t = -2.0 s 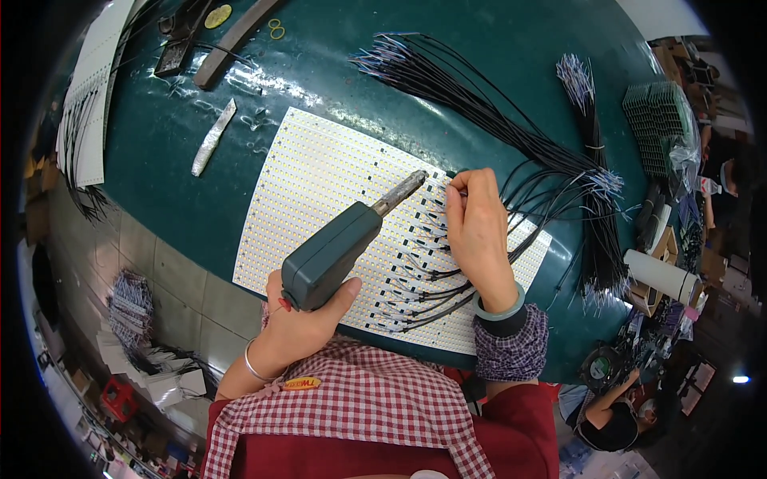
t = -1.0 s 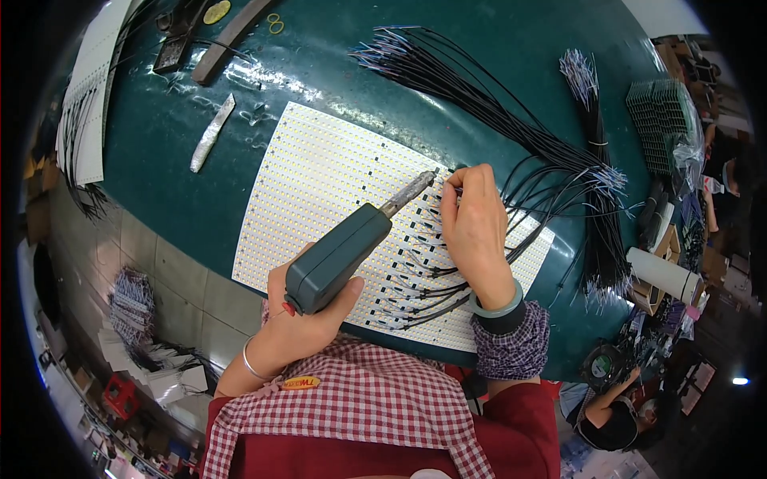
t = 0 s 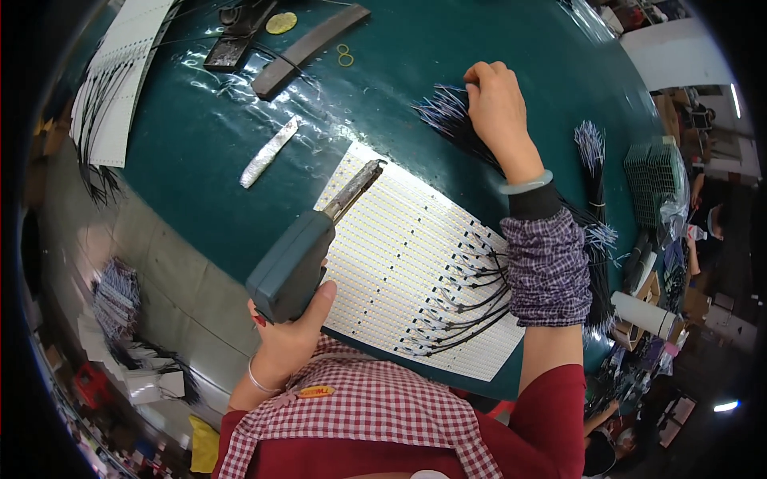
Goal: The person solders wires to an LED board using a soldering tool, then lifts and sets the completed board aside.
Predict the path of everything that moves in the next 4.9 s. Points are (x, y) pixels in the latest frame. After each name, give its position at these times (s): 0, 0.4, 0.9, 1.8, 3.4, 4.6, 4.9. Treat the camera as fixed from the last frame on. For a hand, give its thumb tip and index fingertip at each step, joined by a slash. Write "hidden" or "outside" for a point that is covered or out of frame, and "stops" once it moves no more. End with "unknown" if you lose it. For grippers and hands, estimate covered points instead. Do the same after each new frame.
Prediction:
dark green soldering gun: (295, 261) (295, 261) (307, 264) (307, 269) (403, 269) (401, 263) (409, 266)
black wire with blue-white tip: (465, 89) (458, 82) (473, 84) (471, 88) (483, 224) stops
left hand: (330, 288)/(316, 261) (330, 288)/(316, 258) (344, 293)/(328, 262) (345, 299)/(329, 267) (419, 296)/(410, 289) (419, 293)/(410, 283) (424, 292)/(415, 282)
right hand: (470, 83)/(471, 77) (460, 86)/(464, 81) (479, 83)/(480, 79) (474, 94)/(474, 95) (483, 228)/(490, 229) stops

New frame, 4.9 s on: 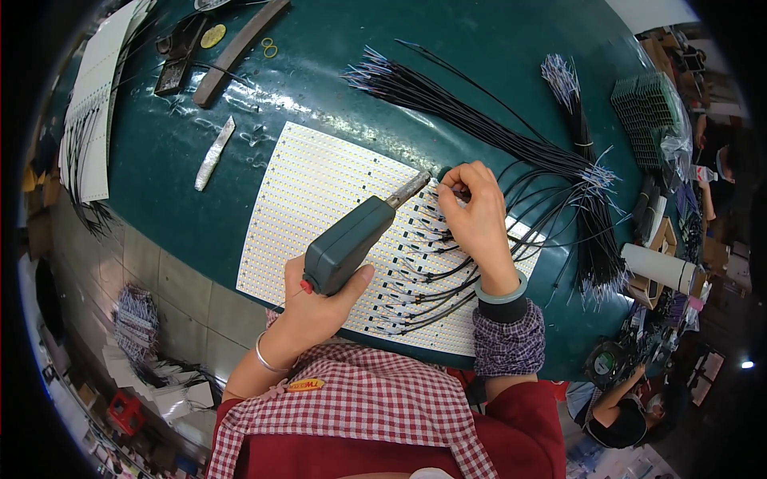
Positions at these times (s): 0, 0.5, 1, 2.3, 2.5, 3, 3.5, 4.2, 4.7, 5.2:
dark green soldering gun: (351, 242) (342, 245) (206, 303) (118, 417) (116, 417) (106, 456) hidden (150, 180) (205, 265) (243, 243)
white LED board with black wires: (386, 243) (386, 243) (380, 234) hidden hidden hidden hidden (362, 221) (359, 237) (359, 230)
left hand: (371, 268)/(362, 259) (366, 274)/(357, 263) (246, 291)/(218, 275) (153, 403)/(112, 402) (168, 417)/(109, 401) (159, 458)/(110, 437) unknown

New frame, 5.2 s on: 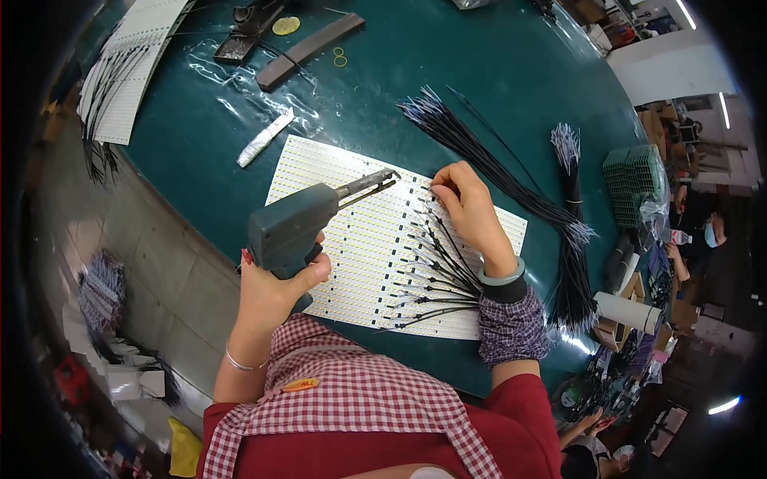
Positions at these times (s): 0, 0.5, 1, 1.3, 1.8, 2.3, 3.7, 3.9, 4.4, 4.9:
dark green soldering gun: (295, 222) (312, 217) (320, 217) (336, 224) (349, 232) (344, 238) (342, 232) (352, 230) (367, 229) (358, 234)
white LED board with black wires: (387, 239) (387, 239) (387, 239) (387, 239) (387, 239) (387, 239) (400, 224) stops
left hand: (327, 262)/(313, 230) (341, 259)/(329, 229) (349, 259)/(336, 230) (360, 254)/(344, 238) (367, 259)/(355, 247) (364, 264)/(354, 251) (365, 265)/(355, 251) (372, 260)/(361, 247) (380, 258)/(373, 244) (375, 262)/(369, 249)

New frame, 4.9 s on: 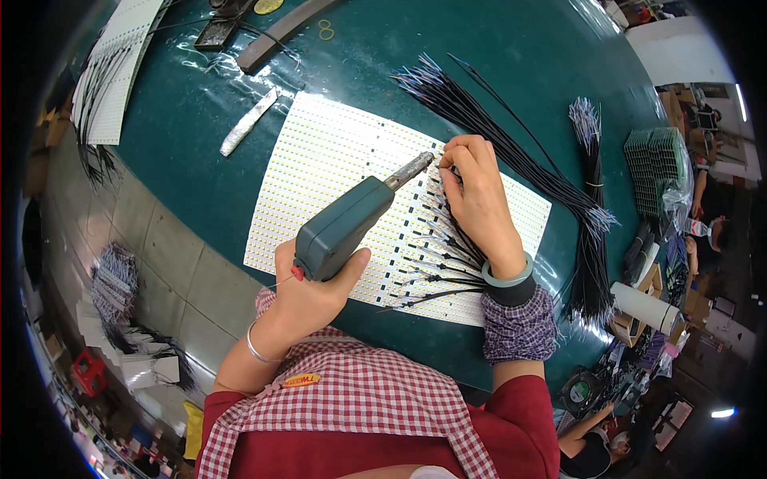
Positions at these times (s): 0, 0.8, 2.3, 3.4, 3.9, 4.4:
dark green soldering gun: (346, 224) (298, 203) (353, 238) (300, 216) (333, 245) (346, 252)
left hand: (365, 255)/(358, 240) (338, 236)/(324, 206) (365, 263)/(357, 250) (340, 252)/(332, 222) (355, 274)/(344, 260) (357, 276)/(348, 263)
right hand: (449, 171)/(450, 163) (450, 175)/(456, 169) (443, 182)/(448, 176) (438, 198)/(443, 191) (439, 192)/(444, 186) (438, 191)/(442, 186)

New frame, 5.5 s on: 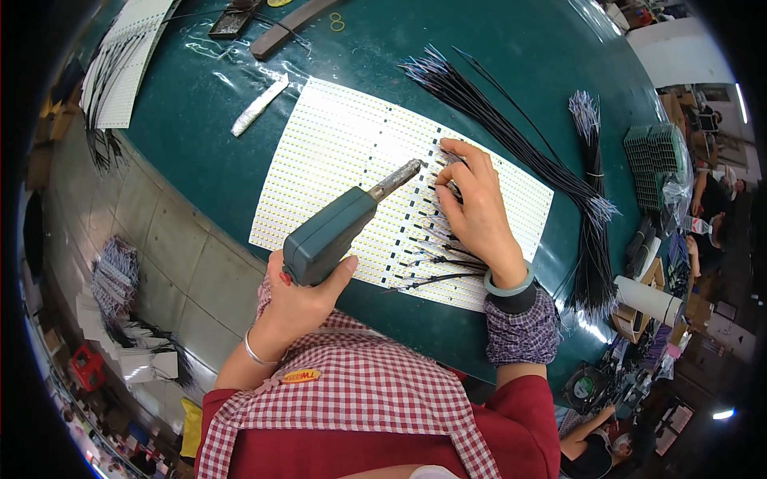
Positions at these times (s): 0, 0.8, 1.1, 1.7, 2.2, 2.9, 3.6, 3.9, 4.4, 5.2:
dark green soldering gun: (332, 232) (342, 243) (346, 246) (328, 246) (321, 247) (328, 253) (344, 261) (335, 263) (322, 265) (333, 271)
left hand: (355, 264)/(344, 249) (357, 272)/(350, 260) (358, 269)/(350, 259) (351, 280)/(346, 271) (345, 276)/(336, 260) (350, 283)/(343, 270) (351, 282)/(344, 269) (351, 284)/(345, 272) (343, 291)/(335, 280) (346, 297)/(340, 279)
right hand: (442, 189)/(445, 182) (438, 184)/(440, 182) (439, 183)/(440, 181) (439, 184)/(441, 181) (444, 206)/(447, 200) (438, 202)/(441, 199) (436, 198)/(438, 196) (436, 197)/(438, 195) (437, 206)/(440, 200) (431, 212)/(434, 207)

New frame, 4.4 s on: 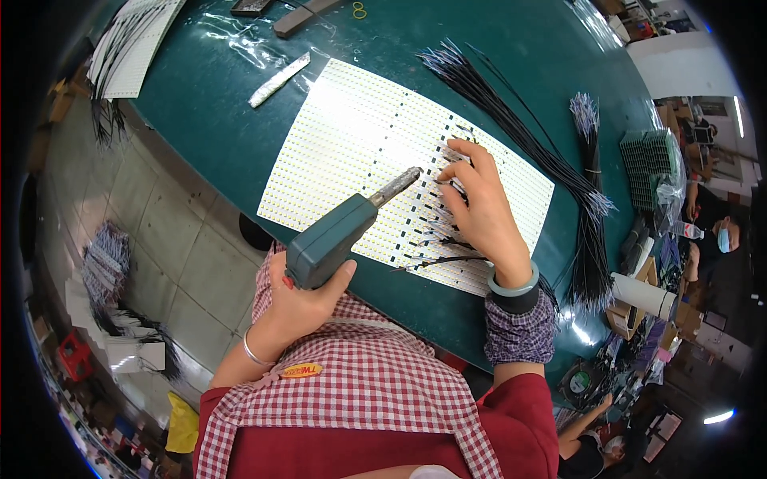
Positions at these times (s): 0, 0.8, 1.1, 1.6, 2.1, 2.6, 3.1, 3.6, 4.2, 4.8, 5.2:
dark green soldering gun: (333, 238) (343, 246) (348, 247) (335, 248) (326, 251) (335, 257) (343, 261) (328, 264) (322, 265) (330, 271) (335, 271)
left hand: (354, 267)/(346, 254) (355, 273)/(350, 255) (356, 270)/(351, 254) (352, 274)/(347, 259) (346, 277)/(339, 260) (350, 283)/(344, 268) (352, 284)/(344, 272) (346, 286)/(341, 273) (342, 290)/(335, 276) (345, 295)/(337, 284) (346, 294)/(339, 282)
right hand: (447, 188)/(450, 182) (441, 195)/(444, 189) (440, 194)/(443, 188) (442, 194)/(442, 187) (448, 209)/(450, 202) (438, 205)/(440, 201) (437, 204)/(439, 201) (437, 203)/(440, 201) (444, 219)/(448, 214) (433, 217)/(436, 212) (434, 216)/(437, 211)

